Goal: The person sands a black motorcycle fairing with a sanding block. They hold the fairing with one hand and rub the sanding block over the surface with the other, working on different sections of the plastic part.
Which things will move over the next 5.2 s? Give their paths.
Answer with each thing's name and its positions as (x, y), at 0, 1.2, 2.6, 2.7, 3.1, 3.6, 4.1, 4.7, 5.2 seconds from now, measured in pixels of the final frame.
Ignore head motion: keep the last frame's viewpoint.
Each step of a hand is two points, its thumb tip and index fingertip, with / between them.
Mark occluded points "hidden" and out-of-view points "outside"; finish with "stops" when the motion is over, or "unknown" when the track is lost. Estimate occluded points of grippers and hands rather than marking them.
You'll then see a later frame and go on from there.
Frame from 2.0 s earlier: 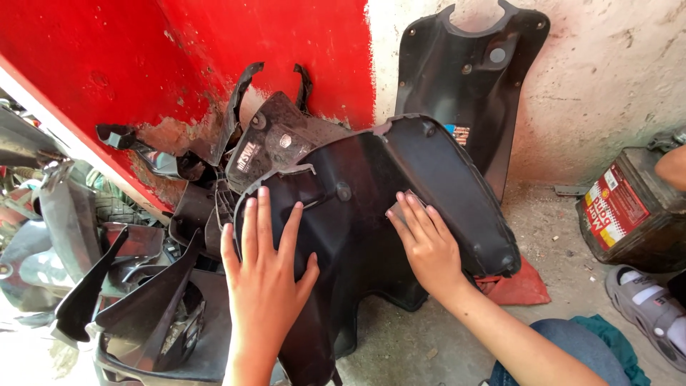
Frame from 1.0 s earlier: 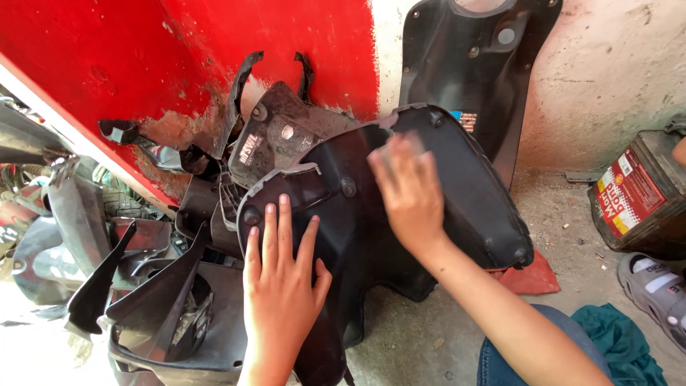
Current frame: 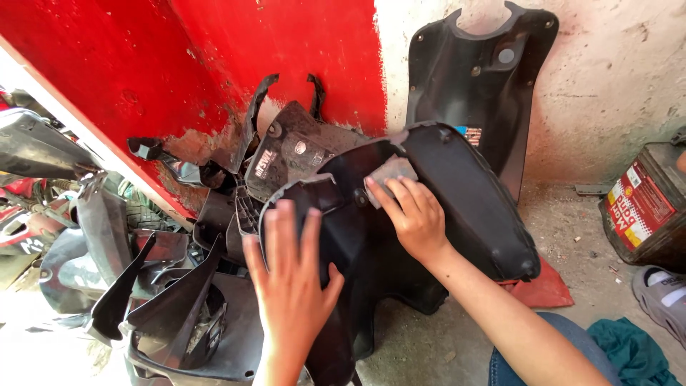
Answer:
small gray sanding pad: (390, 180) (355, 167) (344, 173) (327, 192) (330, 186) (332, 179) (337, 171) (338, 190) (356, 189)
left hand: (332, 265)/(311, 212) (325, 263)/(297, 208) stops
right hand: (390, 200)/(371, 179) (358, 189)/(340, 164) (351, 198)/(328, 171) (341, 208)/(317, 180) (342, 207)/(319, 181) (345, 198)/(323, 175) (350, 196)/(321, 173) (348, 215)/(326, 188) (363, 209)/(342, 188)

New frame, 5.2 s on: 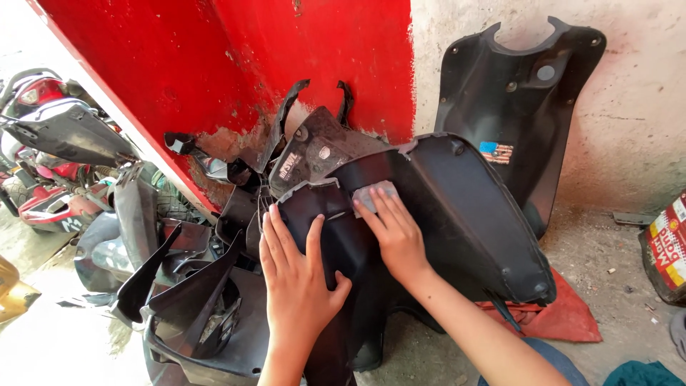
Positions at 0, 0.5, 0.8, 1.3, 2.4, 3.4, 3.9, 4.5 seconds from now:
small gray sanding pad: (374, 199) (383, 193) (377, 200) (382, 203) (388, 176) (379, 196) (383, 191) (392, 180)
right hand: (379, 220)/(360, 197) (387, 216)/(366, 195) (368, 220)/(364, 199) (381, 226)/(366, 205) (387, 200)/(371, 174) (385, 216)/(366, 194) (371, 216)/(366, 193) (382, 197)/(379, 172)

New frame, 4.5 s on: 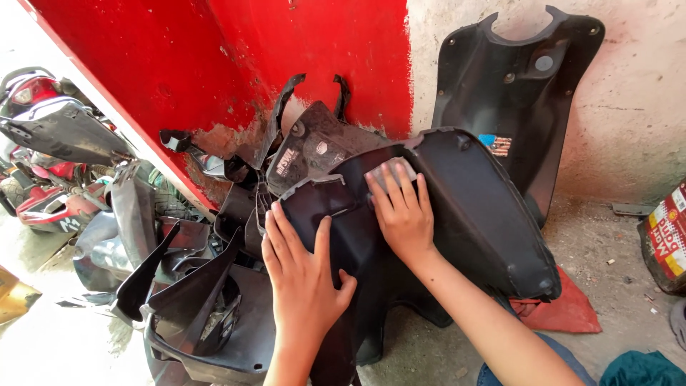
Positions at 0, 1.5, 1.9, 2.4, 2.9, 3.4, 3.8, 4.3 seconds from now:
small gray sanding pad: (390, 176) (399, 196) (399, 200) (394, 208) (366, 231) (328, 236) (327, 234) (327, 230)
left hand: (343, 271)/(320, 216) (335, 265)/(305, 210) (332, 264)/(302, 208) (332, 266)/(302, 208) (333, 265)/(303, 209) (343, 254)/(302, 207) stops
right hand: (380, 193)/(377, 168) (401, 218)/(388, 192) (400, 224)/(387, 197) (390, 229)/(377, 203) (364, 255)/(353, 229) (331, 254)/(330, 226) stops

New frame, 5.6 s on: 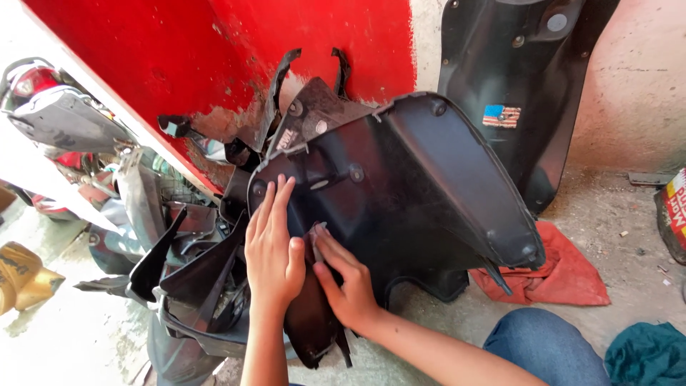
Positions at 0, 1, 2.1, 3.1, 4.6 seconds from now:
small gray sanding pad: (318, 238) (337, 263) (334, 259) (337, 244) (318, 270)
left hand: (296, 232)/(283, 179) (309, 218)/(299, 181) (275, 243)/(281, 253) (304, 217)/(288, 180) (307, 224)/(304, 197)
right hand: (319, 261)/(319, 232) (334, 289)/(335, 258) (335, 275)/(335, 250) (328, 271)/(328, 240) (319, 297)/(310, 263)

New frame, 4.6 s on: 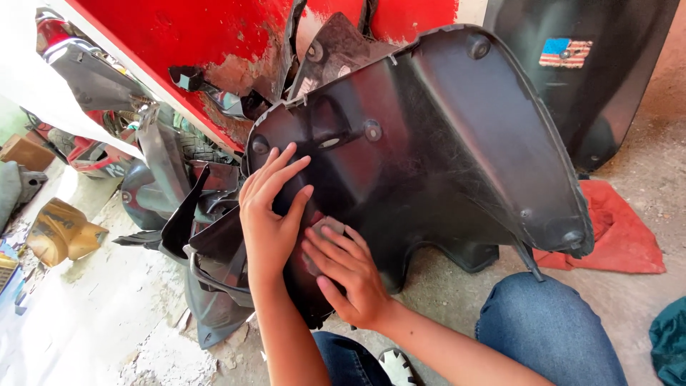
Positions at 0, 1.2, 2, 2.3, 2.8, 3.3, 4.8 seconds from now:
small gray sanding pad: (325, 240) (346, 218) (332, 228) (335, 224) (324, 223) (336, 200) (311, 192)
left hand: (311, 190)/(306, 159) (302, 185)/(299, 165) (282, 186)/(282, 167) (282, 188)/(286, 168) (285, 188)/(287, 168) (286, 189)/(286, 154) (276, 203)/(275, 155)
right hand: (325, 268)/(317, 233) (335, 246)/(340, 217) (332, 247)/(333, 219) (332, 246)/(333, 217) (322, 247)/(323, 218) (331, 221)/(330, 194) (313, 212)/(312, 182)

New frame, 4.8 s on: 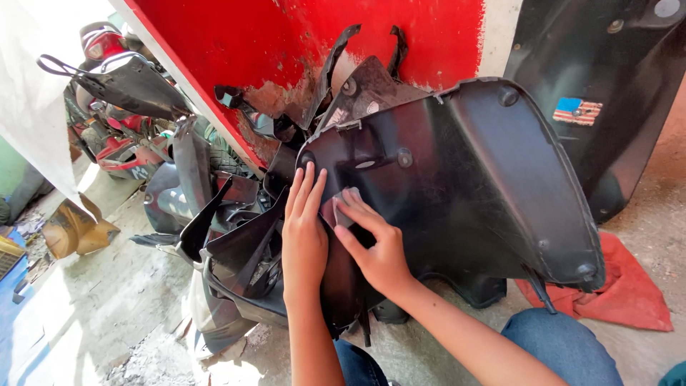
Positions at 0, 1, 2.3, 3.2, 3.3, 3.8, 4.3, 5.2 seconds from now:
small gray sanding pad: (345, 207) (346, 192) (362, 209) (352, 220) (367, 216) (354, 238) (370, 229) (352, 255)
left hand: (314, 213)/(321, 170) (317, 213)/(314, 167) (316, 209)/(319, 173) (326, 204)/(322, 175) stops
right hand: (345, 225)/(346, 198) (342, 209)/(346, 183) (357, 227)/(360, 204) (352, 243)/(354, 214) (359, 236)/(360, 212) (355, 257)/(358, 228) (361, 250)/(365, 224) (353, 272)/(357, 244)

